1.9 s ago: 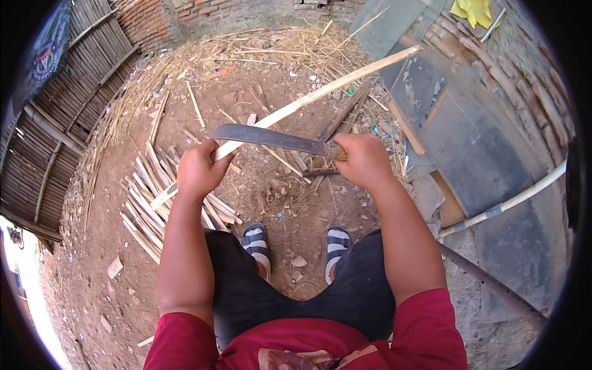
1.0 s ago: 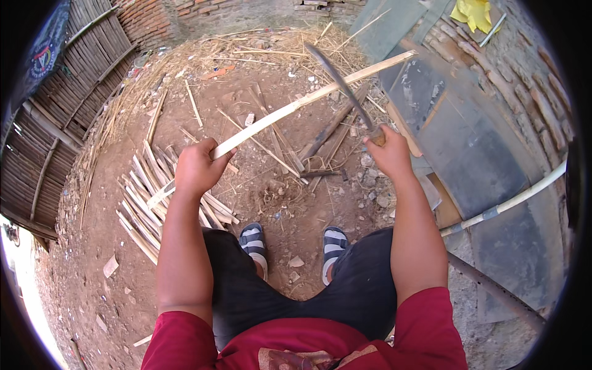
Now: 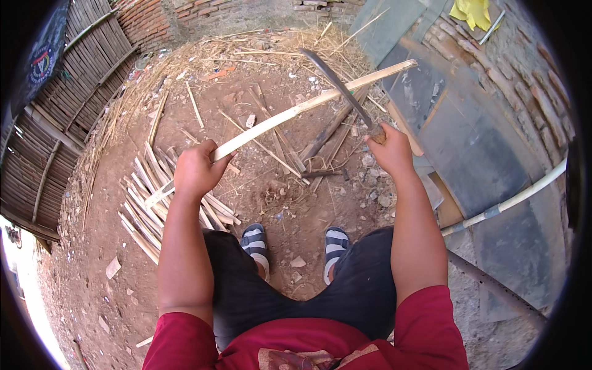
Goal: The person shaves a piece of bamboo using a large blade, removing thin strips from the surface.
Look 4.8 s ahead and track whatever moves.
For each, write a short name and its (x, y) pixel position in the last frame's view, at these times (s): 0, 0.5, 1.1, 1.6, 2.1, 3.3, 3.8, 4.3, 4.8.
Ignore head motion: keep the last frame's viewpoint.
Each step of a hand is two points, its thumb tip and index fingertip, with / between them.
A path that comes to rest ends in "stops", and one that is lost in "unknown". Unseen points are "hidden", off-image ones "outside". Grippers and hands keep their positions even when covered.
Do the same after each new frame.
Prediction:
machete with wooden handle: (346, 92) (342, 91) (361, 92) (341, 95) (320, 103) (331, 101) (311, 115) (299, 121) (305, 119)
thin pale bamboo strip: (285, 115) (274, 108) (281, 119) (281, 111) stops
right hand: (362, 142)/(369, 132) (360, 139)/(365, 129) (365, 139)/(372, 131) (359, 142)/(366, 132) (353, 145)/(359, 134) (356, 146)/(363, 131) (348, 148)/(357, 132) (345, 150)/(353, 135) (346, 150)/(357, 137)

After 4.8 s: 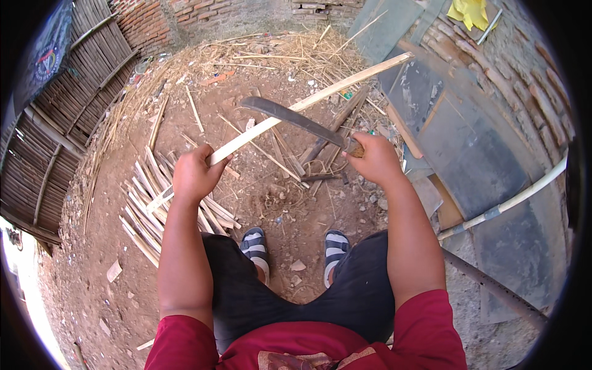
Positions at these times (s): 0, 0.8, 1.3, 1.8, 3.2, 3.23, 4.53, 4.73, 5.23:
machete with wooden handle: (305, 123) (338, 103) (341, 101) (345, 101) (292, 137) (286, 140) (316, 120) (337, 104) (346, 100)
right hand: (346, 154)/(357, 141) (361, 148)/(370, 134) (364, 148)/(373, 133) (363, 147)/(373, 132) (338, 160)/(344, 145) (335, 161)/(341, 145) (350, 155)/(361, 140) (359, 149)/(371, 133) (362, 145)/(373, 134)

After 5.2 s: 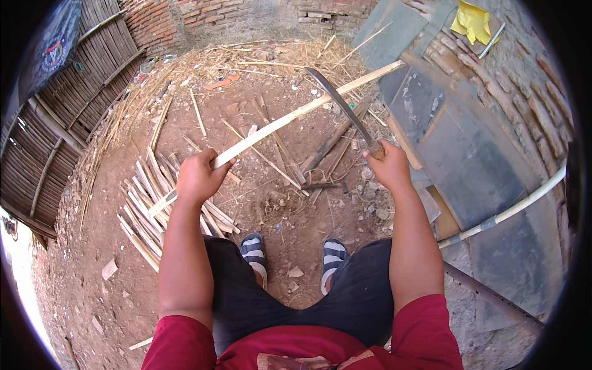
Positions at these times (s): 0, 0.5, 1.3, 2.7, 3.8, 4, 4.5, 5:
machete with wooden handle: (349, 111) (349, 109) (330, 117) (346, 115) (401, 146) (396, 146) (403, 152) (415, 148)
thin pale bamboo strip: (280, 122) (279, 119) (285, 124) (274, 126) (107, 291) (96, 267) (104, 110) (266, 116)
left hand: (233, 162)/(213, 169) (233, 161)/(213, 167) (235, 163)/(217, 167) (230, 165)/(211, 169) (138, 336)/(142, 345) (128, 315)/(133, 323) (116, 152)/(122, 159) (238, 95)/(222, 110)
right hand: (363, 155)/(374, 145) (364, 153)/(372, 144) (355, 158)/(364, 147) (360, 156)/(367, 149) (387, 154)/(394, 164) (382, 152)/(388, 161) (389, 164)/(393, 170) (400, 161)/(404, 170)

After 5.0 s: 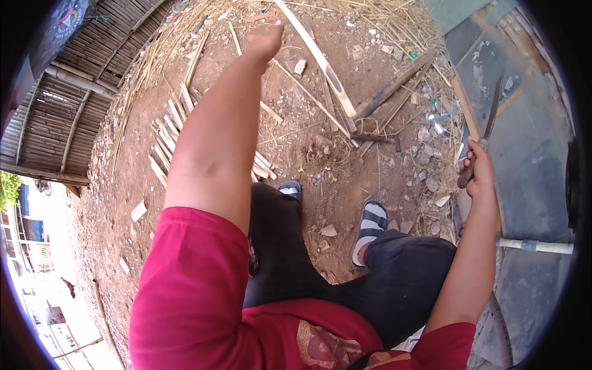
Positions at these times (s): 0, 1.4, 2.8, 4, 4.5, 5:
machete with wooden handle: (488, 129) (495, 140) (498, 141) (497, 141) (495, 141) (489, 134)
thin pale bamboo strip: (315, 51) (326, 73) stops
thick round bamboo pole: (221, 246) (221, 246) (193, 263) (148, 302) stops
left hand: (281, 24)/(261, 41) (247, 249)/(236, 247) (218, 265)/(196, 263) (244, 244)/(236, 241) (245, 248)/(233, 243) (200, 249)/(190, 248)
right hand: (469, 138)/(471, 149) (478, 143)/(481, 154) (484, 138)/(489, 151) (484, 136)/(487, 148) (482, 136)/(485, 148) (474, 134)/(477, 146)

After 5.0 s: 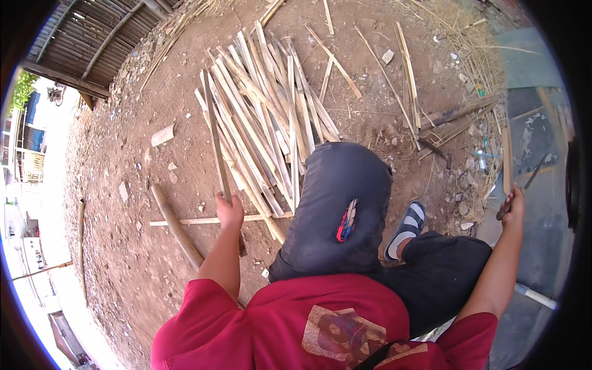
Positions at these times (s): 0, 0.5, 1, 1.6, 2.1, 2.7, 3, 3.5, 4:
machete with wooden handle: (524, 188) (533, 125) (489, 101) (524, 120) (500, 110) (503, 113) (480, 111) (476, 115) (484, 113)
flat bamboo slat with node: (219, 162) (291, 10) (498, 102) (497, 109) (491, 105) (482, 105) (475, 96) (475, 107) (444, 97)
left hand: (234, 195)/(220, 192) (246, 108)/(233, 101) (434, 100)/(414, 87) (422, 97)/(416, 87) (424, 98)/(416, 85) (402, 97)/(388, 88) (400, 98)/(384, 91) (395, 100)/(378, 92) (341, 133)/(318, 135)
right hand: (514, 182)/(512, 192) (513, 153)/(515, 157) (498, 159)/(506, 150) (512, 169)/(517, 161) (500, 166)/(508, 156) (503, 172)/(507, 165) (492, 172)/(496, 160) (492, 173)/(498, 154) (496, 171)/(500, 161)

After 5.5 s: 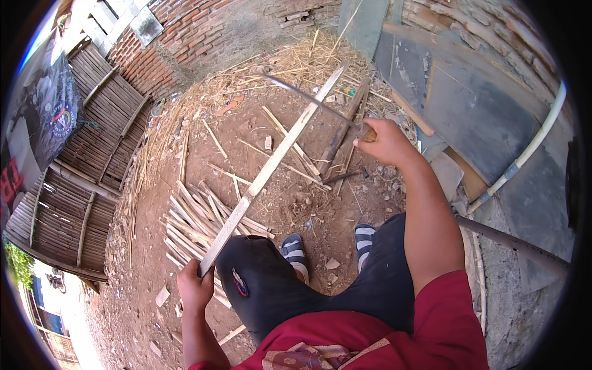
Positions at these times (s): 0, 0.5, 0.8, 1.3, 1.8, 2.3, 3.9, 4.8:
machete with wooden handle: (324, 105) (314, 109) (267, 186) (266, 179) (268, 180) (272, 172) (324, 105) (294, 134)
flat bamboo slat with node: (255, 188) (251, 188) (255, 193) (240, 188) (255, 193) (258, 192) (258, 196) (262, 181)
left hand: (211, 265)/(201, 274) (210, 265)/(200, 276) (218, 264)/(208, 273) (213, 260)/(205, 271) (222, 265)/(213, 275) (224, 270)/(213, 280) (211, 268)/(202, 275) (215, 259)/(205, 268)
right hand: (355, 140)/(361, 131) (349, 150)/(353, 133) (325, 185)/(323, 169) (322, 179)/(327, 167) (322, 184)/(322, 167) (326, 176)/(319, 157) (348, 147)/(352, 136) (336, 165)/(341, 152)

